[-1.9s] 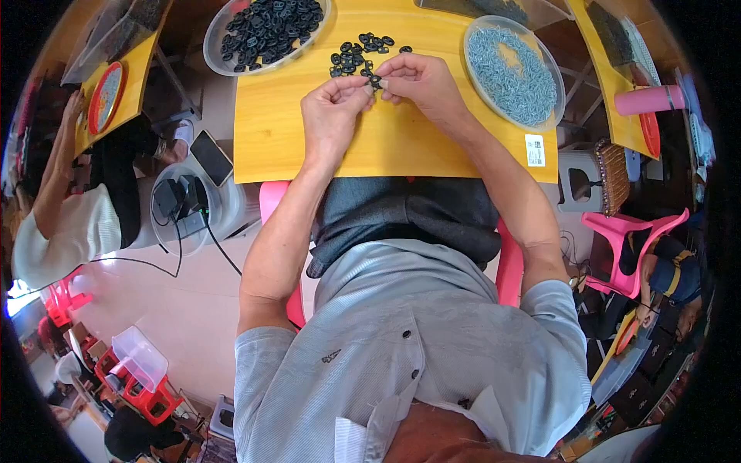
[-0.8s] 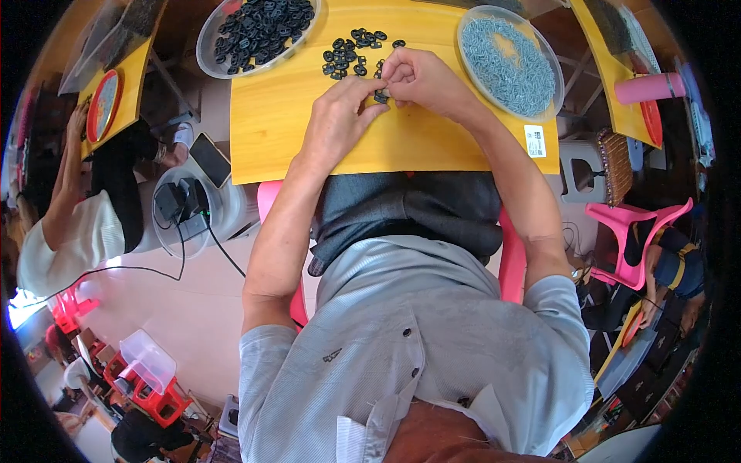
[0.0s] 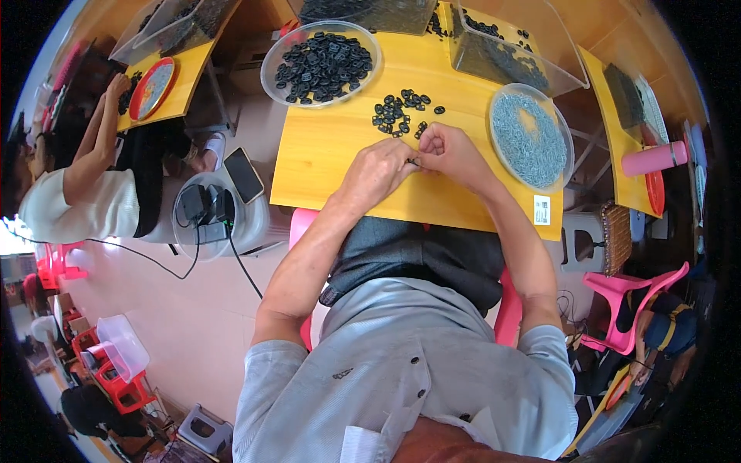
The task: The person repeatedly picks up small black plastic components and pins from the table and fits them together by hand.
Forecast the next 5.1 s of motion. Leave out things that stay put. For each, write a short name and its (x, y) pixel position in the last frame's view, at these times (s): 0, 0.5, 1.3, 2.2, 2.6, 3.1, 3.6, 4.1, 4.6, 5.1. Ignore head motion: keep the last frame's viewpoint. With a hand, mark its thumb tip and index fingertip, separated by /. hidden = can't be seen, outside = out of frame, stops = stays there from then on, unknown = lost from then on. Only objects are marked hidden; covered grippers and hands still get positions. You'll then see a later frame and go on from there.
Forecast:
left hand: (413, 168)/(410, 158) (412, 165)/(412, 152) (412, 166)/(408, 154) (417, 260)/(407, 247) (367, 234)/(363, 226) (355, 245)/(360, 229) (397, 221)/(395, 201) (356, 260)/(363, 243) (351, 239)/(351, 227) (379, 183)/(380, 172)
right hand: (418, 156)/(422, 149) (421, 155)/(420, 146) (420, 159)/(420, 151) (481, 100)/(479, 90) (481, 154)/(484, 148) (492, 149)/(493, 143) (473, 174)/(476, 168) (428, 228)/(426, 224) (423, 233)/(420, 228) (417, 219)/(418, 215)

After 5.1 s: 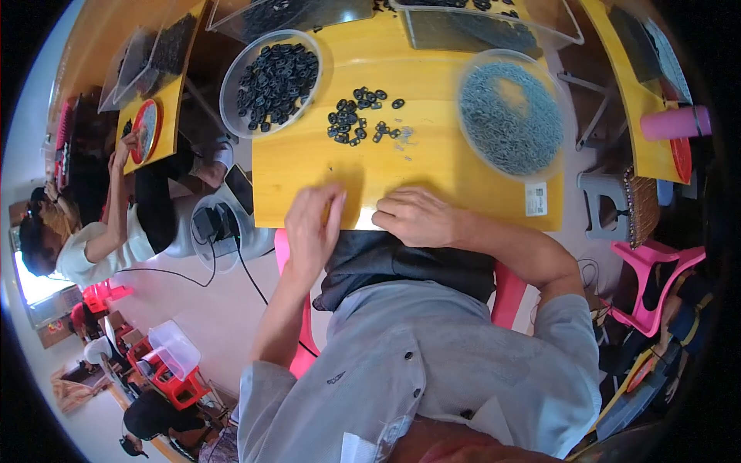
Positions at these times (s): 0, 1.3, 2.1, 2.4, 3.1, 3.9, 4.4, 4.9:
left hand: (341, 199)/(338, 189) (359, 139)/(355, 132) (365, 152)/(368, 144) (366, 152)/(370, 142) (371, 154)/(374, 145) (367, 153)/(370, 145) (369, 155)/(373, 147) (367, 150)/(368, 141)
right hand: (389, 225)/(389, 221) (413, 104)/(416, 100) (429, 130)/(432, 128) (431, 137)/(435, 134) (394, 147)/(397, 146) (387, 149)/(391, 147) (387, 151)/(389, 151) (381, 147)/(379, 143)

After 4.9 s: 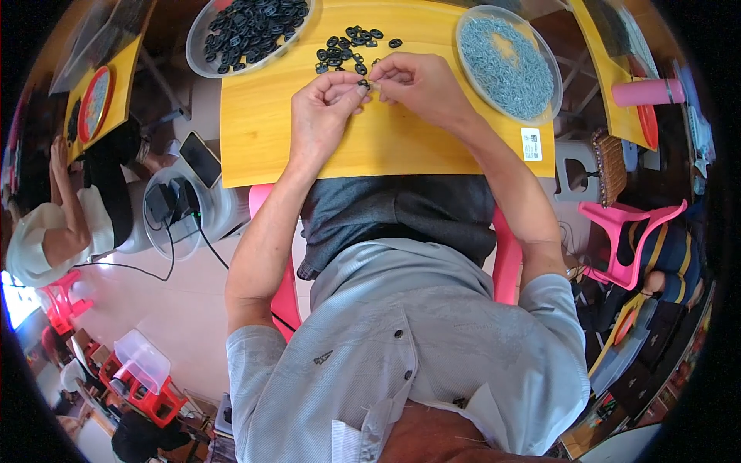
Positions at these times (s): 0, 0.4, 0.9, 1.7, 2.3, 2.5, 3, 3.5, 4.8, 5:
small black plastic insert: (364, 84) (364, 84) (331, 65) (320, 65) (353, 76) (350, 79) (361, 80) (364, 83) (371, 92) (375, 100)
black oval plastic shell: (360, 68) (360, 68) (360, 68) (354, 78) (371, 80) (379, 78) (379, 80) (373, 81) (373, 86) (377, 95)
left hand: (363, 87)/(361, 80) (364, 88)/(361, 81) (328, 69)/(327, 63) (317, 68)/(317, 60) (350, 77)/(350, 71) (349, 80)/(348, 74) (360, 84)/(358, 78) (361, 87)/(361, 81) (369, 92)/(366, 84) (378, 106)/(376, 85)
right hand: (380, 83)/(376, 81) (376, 81)/(375, 80) (388, 53)/(390, 49) (360, 82)/(361, 71) (379, 76)/(374, 75) (383, 75)/(375, 70) (383, 83)/(375, 70) (383, 82)/(373, 75) (380, 84)/(374, 79) (383, 89)/(381, 81)

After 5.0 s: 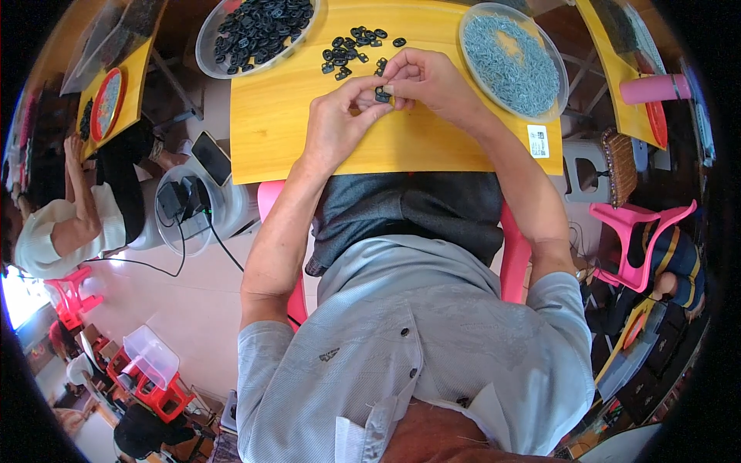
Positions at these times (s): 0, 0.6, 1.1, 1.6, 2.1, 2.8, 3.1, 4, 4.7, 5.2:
black oval plastic shell: (382, 94) (379, 98) (379, 104) (318, 17) hidden hidden hidden hidden hidden hidden
small black plastic insert: hidden hidden hidden hidden hidden (367, 66) (369, 67) (353, 73) (365, 78) (377, 85)
left hand: (384, 105)/(381, 84) (388, 108)/(379, 89) (380, 111)/(376, 101) (402, 135)/(384, 130) (406, 136)/(389, 131) (404, 132)/(387, 128) (370, 86)/(364, 80) (350, 76)/(348, 70) (365, 83)/(360, 75) (376, 91)/(373, 81)
right hand: (388, 87)/(387, 80) (387, 95)/(388, 88) (388, 101)/(391, 95) (341, 14)/(337, 14) (359, 67)/(351, 61) (368, 70)/(363, 62) (375, 66)/(372, 60) (431, 64)/(430, 60) (429, 73)/(427, 70) (423, 76)/(425, 76)

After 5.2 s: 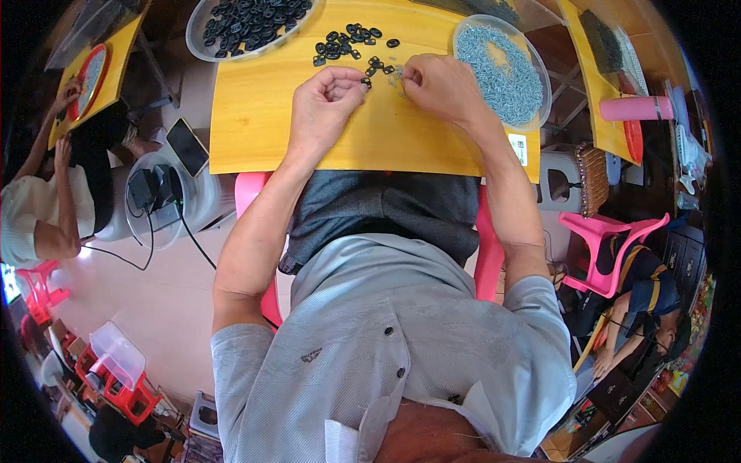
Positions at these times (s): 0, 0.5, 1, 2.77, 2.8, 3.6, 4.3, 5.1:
small black plastic insert: (366, 82) (369, 84) (372, 89) (356, 73) (347, 68) (315, 54) (354, 74) (354, 75)
black oval plastic shell: (393, 43) (393, 43) (393, 43) (393, 43) (393, 43) (394, 42) (369, 69) (367, 71)
small metal spring pin: (402, 78) (381, 84) (380, 89) hidden hidden hidden hidden hidden
left hand: (364, 88)/(362, 79) (367, 89)/(366, 81) (368, 94)/(368, 87) (352, 79)/(349, 71) (345, 73)/(342, 66) (313, 58)/(307, 52) (352, 79)/(348, 70) (352, 79)/(349, 73)
right hand: (411, 77)/(413, 78) (392, 84)/(389, 80) (393, 87)/(390, 85) (384, 73)/(381, 70) (387, 68)/(384, 65) (402, 40)/(397, 35) (378, 68)/(371, 62) (374, 72)/(370, 65)

